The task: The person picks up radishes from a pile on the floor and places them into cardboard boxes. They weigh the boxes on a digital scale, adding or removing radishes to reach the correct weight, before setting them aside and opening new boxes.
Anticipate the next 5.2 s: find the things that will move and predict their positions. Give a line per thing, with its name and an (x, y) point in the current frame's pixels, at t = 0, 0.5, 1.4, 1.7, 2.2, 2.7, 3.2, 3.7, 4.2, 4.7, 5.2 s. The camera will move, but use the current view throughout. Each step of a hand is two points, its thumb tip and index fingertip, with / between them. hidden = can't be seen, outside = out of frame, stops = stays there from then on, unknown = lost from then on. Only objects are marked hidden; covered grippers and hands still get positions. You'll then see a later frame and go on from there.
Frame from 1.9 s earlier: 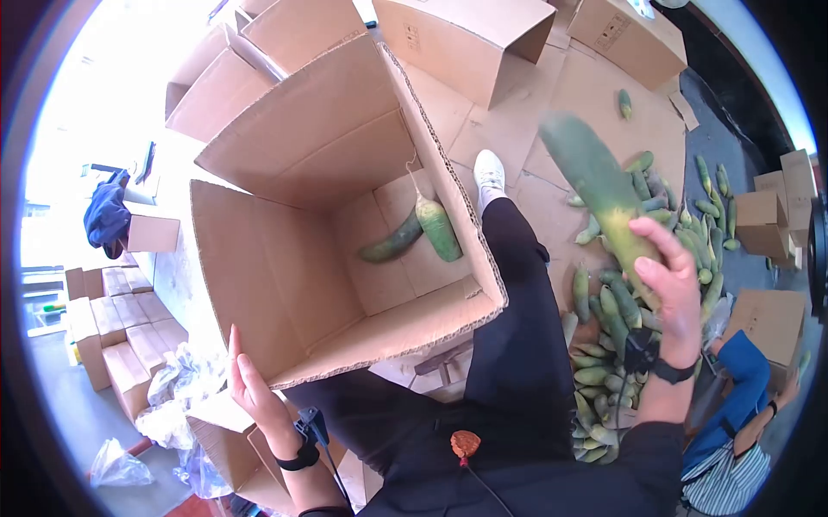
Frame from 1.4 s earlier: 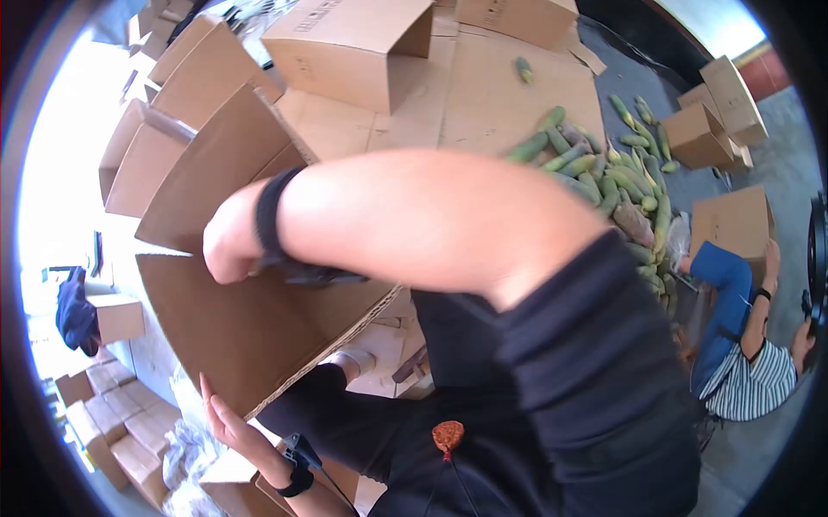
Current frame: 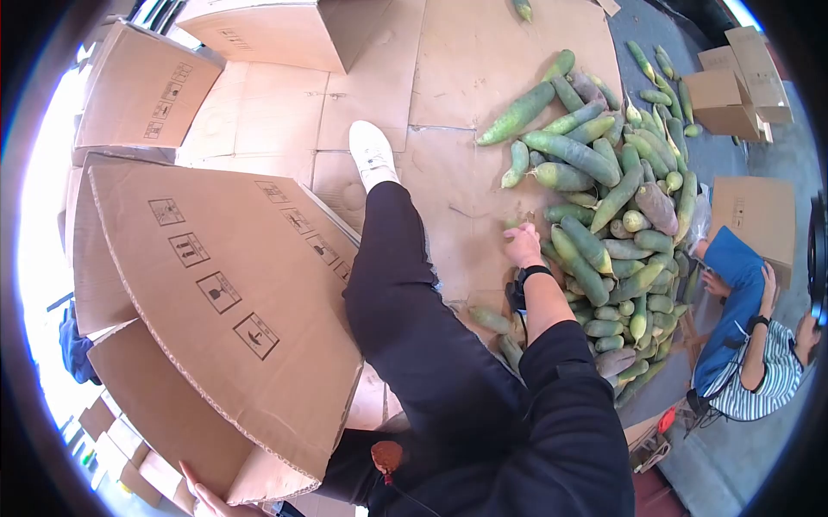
long green radish with yellow end: (528, 239) (524, 261) (400, 440) (212, 477) (264, 419) stops
yellow-green tapered radish: hidden hidden hidden hidden hidden hidden hidden (583, 263) (567, 272) (547, 258) (550, 247)
right hand: (507, 248)/(503, 237) (497, 280)/(495, 271) outside outside outside (496, 242)/(490, 232) (479, 291)/(474, 279) (557, 292)/(560, 280) (557, 294)/(585, 277) (546, 283)/(565, 269) (560, 262)/(573, 244)

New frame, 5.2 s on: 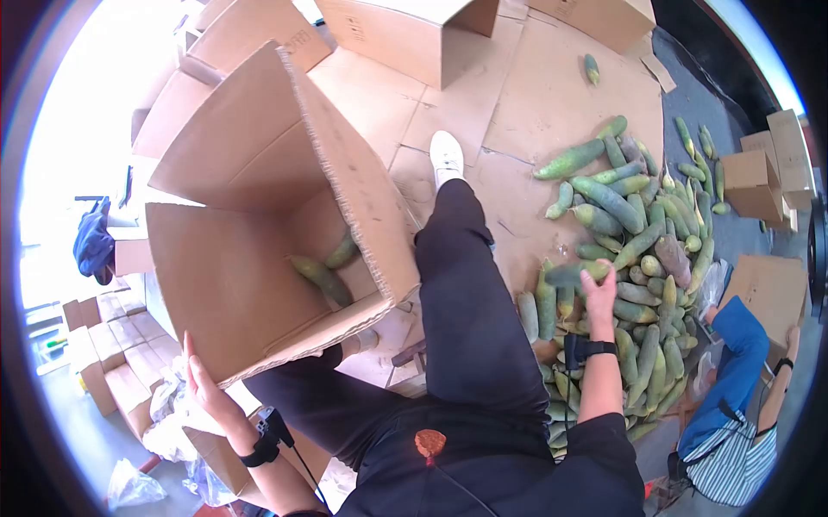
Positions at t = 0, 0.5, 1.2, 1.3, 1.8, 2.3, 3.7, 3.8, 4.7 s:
yellow-green tapered radish: (576, 273) (369, 206) (319, 270) stops
dark green radish with yellow tip: (565, 297) (565, 297) (565, 297) (566, 294) (567, 280) (561, 298) (319, 271) (342, 291) (342, 291)
plump light green radish: (546, 301) (546, 301) (546, 301) (546, 301) (546, 301) (546, 301) (546, 301) (546, 298) (547, 276)
right hand: (583, 274)/(595, 262) (348, 363)/(380, 232) (495, 247)/(497, 235) (553, 203)/(551, 193) (569, 280)/(573, 257) (556, 297)/(561, 285) (313, 326)/(284, 310) (360, 299)/(345, 290) (542, 268)/(543, 266)

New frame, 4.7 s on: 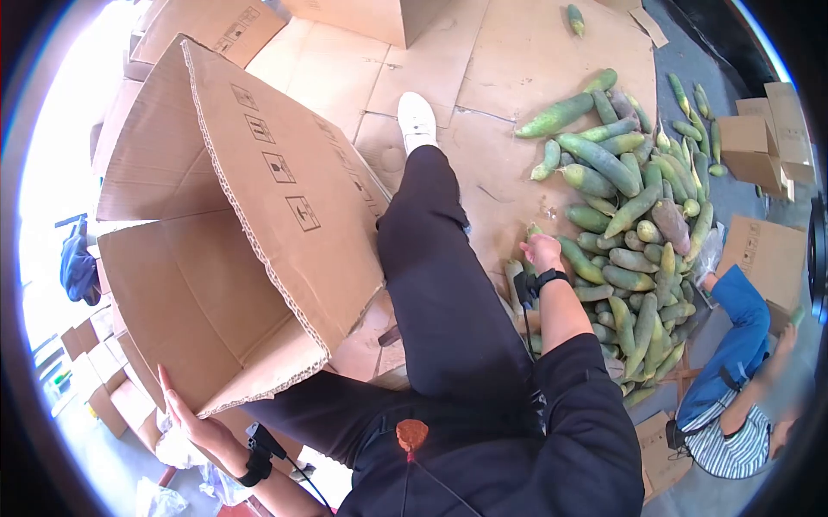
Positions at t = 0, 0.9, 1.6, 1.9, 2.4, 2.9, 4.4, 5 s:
plump light green radish: (536, 246) (528, 244) (547, 297) (560, 264) hidden hidden (304, 233) (304, 233)
right hand: (530, 236)/(531, 233) (523, 229)/(520, 230) (577, 280)/(575, 286) (618, 284)/(615, 295) unknown

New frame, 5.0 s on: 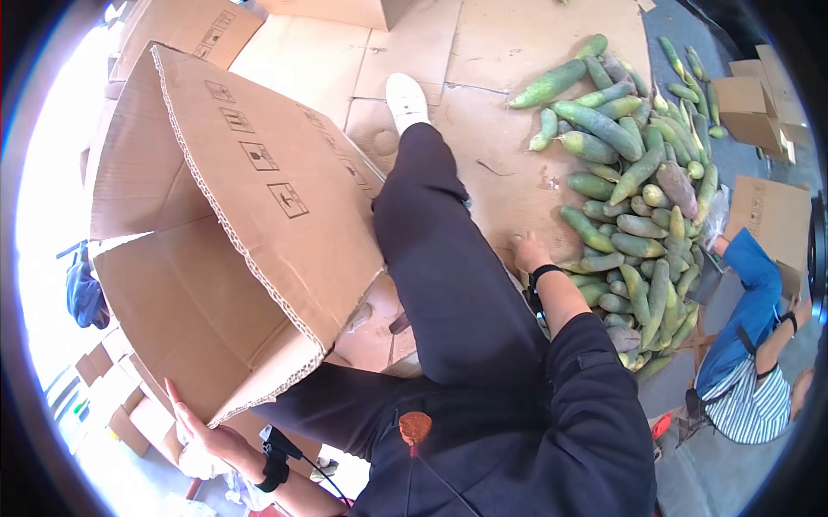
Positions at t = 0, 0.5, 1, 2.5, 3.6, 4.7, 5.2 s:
small pale green radish: (520, 252) (520, 244) (498, 164) hidden hidden (308, 158) (308, 158)
purple radish: hidden hidden hidden (634, 233) (622, 231) (153, 122) (224, 267)
right hand: (521, 253)/(516, 245) (511, 258)/(505, 250) (523, 178)/(516, 161) (562, 242)/(560, 240) (621, 266)/(644, 245) unknown

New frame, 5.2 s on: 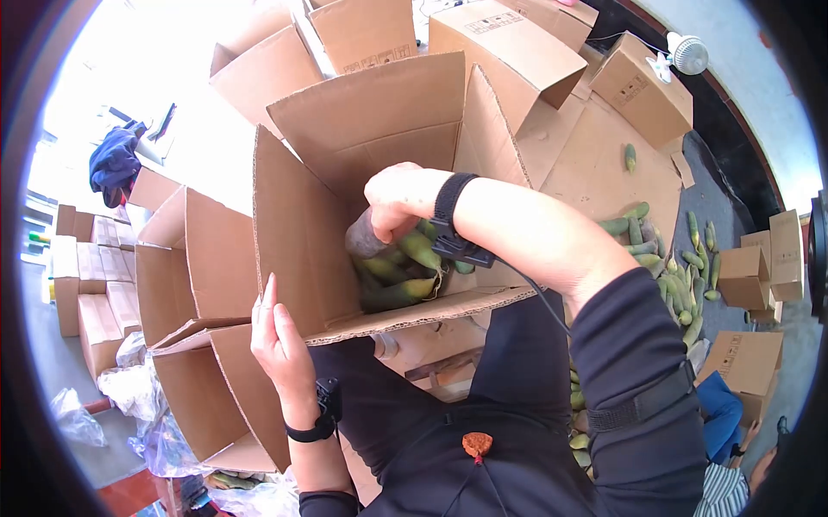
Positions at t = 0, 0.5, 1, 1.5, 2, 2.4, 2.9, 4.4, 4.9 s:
purple radish: (369, 233) (377, 200) stops
long pale green radish: (564, 351) (564, 351) (564, 351) (520, 342) (540, 360) (566, 365) (639, 242) (405, 213) (405, 213)
left hand: (276, 306)/(270, 278) (272, 297)/(271, 272) (276, 303)/(272, 276) (269, 302)/(266, 275) (274, 300)/(268, 275) (271, 299)/(268, 274) (271, 301)/(269, 275) (266, 350)/(249, 327) (224, 417)/(205, 408)
right hand: (394, 232)/(402, 221) (411, 139)/(395, 122) (570, 282)/(566, 281) (519, 343)/(514, 334) (534, 355)/(531, 353) (568, 368)/(564, 360) (668, 268)/(681, 248) (441, 222)/(431, 195) (578, 223)/(576, 202)

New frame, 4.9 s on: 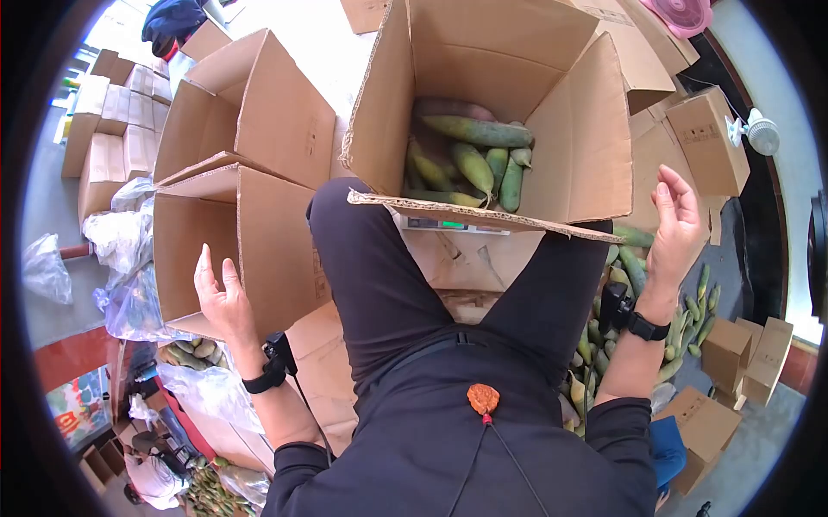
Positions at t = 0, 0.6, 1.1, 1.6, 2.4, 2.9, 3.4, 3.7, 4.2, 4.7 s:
empty open cardboard box: (235, 252) (235, 252) (235, 252) (226, 227) (265, 76) outside outside outside outside outside
empty open cardboard box: (248, 114) (248, 114) (248, 114) (237, 97) outside outside outside stops
large open cardboard packing box: (489, 127) (489, 127) (489, 127) (489, 127) (489, 127) (489, 127) (489, 127) (489, 127) (489, 127) (496, 105)
left hand: (224, 260)/(204, 246) (252, 272)/(230, 258) (239, 239)/(233, 236) (214, 137)/(225, 148) (309, 32)/(311, 25) outside (306, 16)/outside (331, 28)/(309, 34) (330, 38)/(324, 42) (389, 81)/(359, 83)
right hand: (662, 184)/(664, 169) (648, 180)/(645, 165) (617, 174)/(629, 148) (616, 175)/(628, 150) (616, 175)/(626, 152) (615, 174)/(625, 150) (613, 173)/(621, 147) (613, 173)/(622, 148) (615, 174)/(623, 146) (617, 144)/(630, 156)

